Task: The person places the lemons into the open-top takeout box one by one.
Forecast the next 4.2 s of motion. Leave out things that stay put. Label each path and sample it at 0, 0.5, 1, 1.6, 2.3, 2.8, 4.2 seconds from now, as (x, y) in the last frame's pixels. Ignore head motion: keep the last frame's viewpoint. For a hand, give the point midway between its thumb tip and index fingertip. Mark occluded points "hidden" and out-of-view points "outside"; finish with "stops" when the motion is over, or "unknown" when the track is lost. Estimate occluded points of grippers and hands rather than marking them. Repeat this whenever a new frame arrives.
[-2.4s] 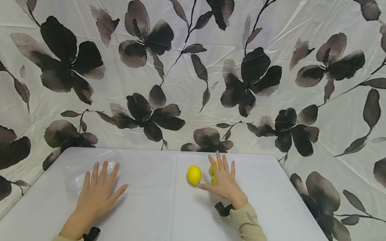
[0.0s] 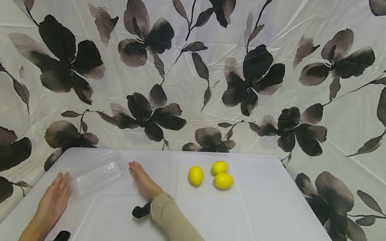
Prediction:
clear plastic takeout box: (96, 174) (98, 173) (101, 173) (114, 177) (138, 182) (150, 184) (161, 192)
right hand: (127, 162) (122, 164) (126, 169) (139, 176) (162, 182) (175, 178) (178, 179)

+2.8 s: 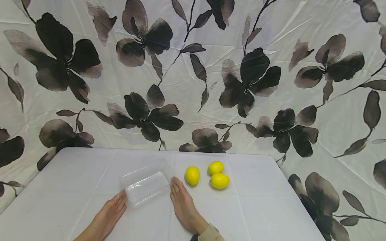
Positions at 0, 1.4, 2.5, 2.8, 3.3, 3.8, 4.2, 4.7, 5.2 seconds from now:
clear plastic takeout box: (147, 184) (158, 192) (166, 189) stops
left hand: (117, 191) (129, 194) (143, 194) stops
right hand: (172, 178) (174, 179) (177, 181) (179, 180) (183, 183) (190, 177) (193, 164) (187, 165) (186, 169)

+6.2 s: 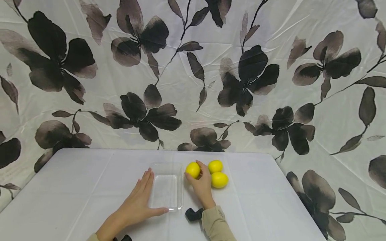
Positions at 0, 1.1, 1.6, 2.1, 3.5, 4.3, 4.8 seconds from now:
yellow lemon: (192, 171) (173, 164) (166, 173) (164, 177) (161, 182) stops
right hand: (185, 166) (163, 161) (158, 169) (156, 174) (156, 173) (170, 166) (201, 156)

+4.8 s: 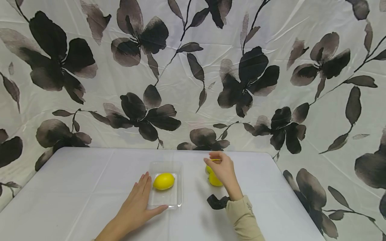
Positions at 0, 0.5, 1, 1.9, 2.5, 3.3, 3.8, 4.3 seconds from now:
yellow lemon: (216, 179) (217, 177) (214, 185) (206, 189) (200, 187) (197, 185) (183, 181) (172, 187)
right hand: (201, 156) (213, 168) (206, 179) (194, 184) (192, 183) (188, 181) (173, 178) (164, 186)

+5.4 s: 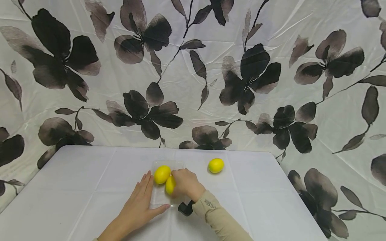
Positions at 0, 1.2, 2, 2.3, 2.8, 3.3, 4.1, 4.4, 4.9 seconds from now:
yellow lemon: (216, 165) (216, 165) (216, 165) (216, 165) (216, 166) (215, 165) (213, 165) (210, 163) (191, 164)
right hand: (168, 187) (166, 180) (196, 149) (211, 151) (209, 159) (207, 161) (207, 161) (203, 158) (183, 159)

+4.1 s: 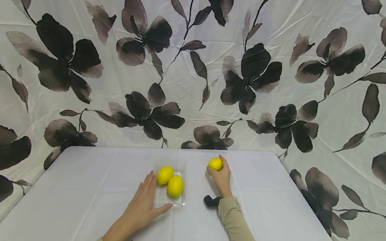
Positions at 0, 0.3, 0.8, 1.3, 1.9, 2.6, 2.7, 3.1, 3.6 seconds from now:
yellow lemon: (215, 165) (212, 163) (193, 163) (175, 175) (165, 189) (163, 193) (163, 193) (162, 193) (161, 196)
right hand: (208, 160) (205, 158) (185, 159) (165, 174) (157, 189) stops

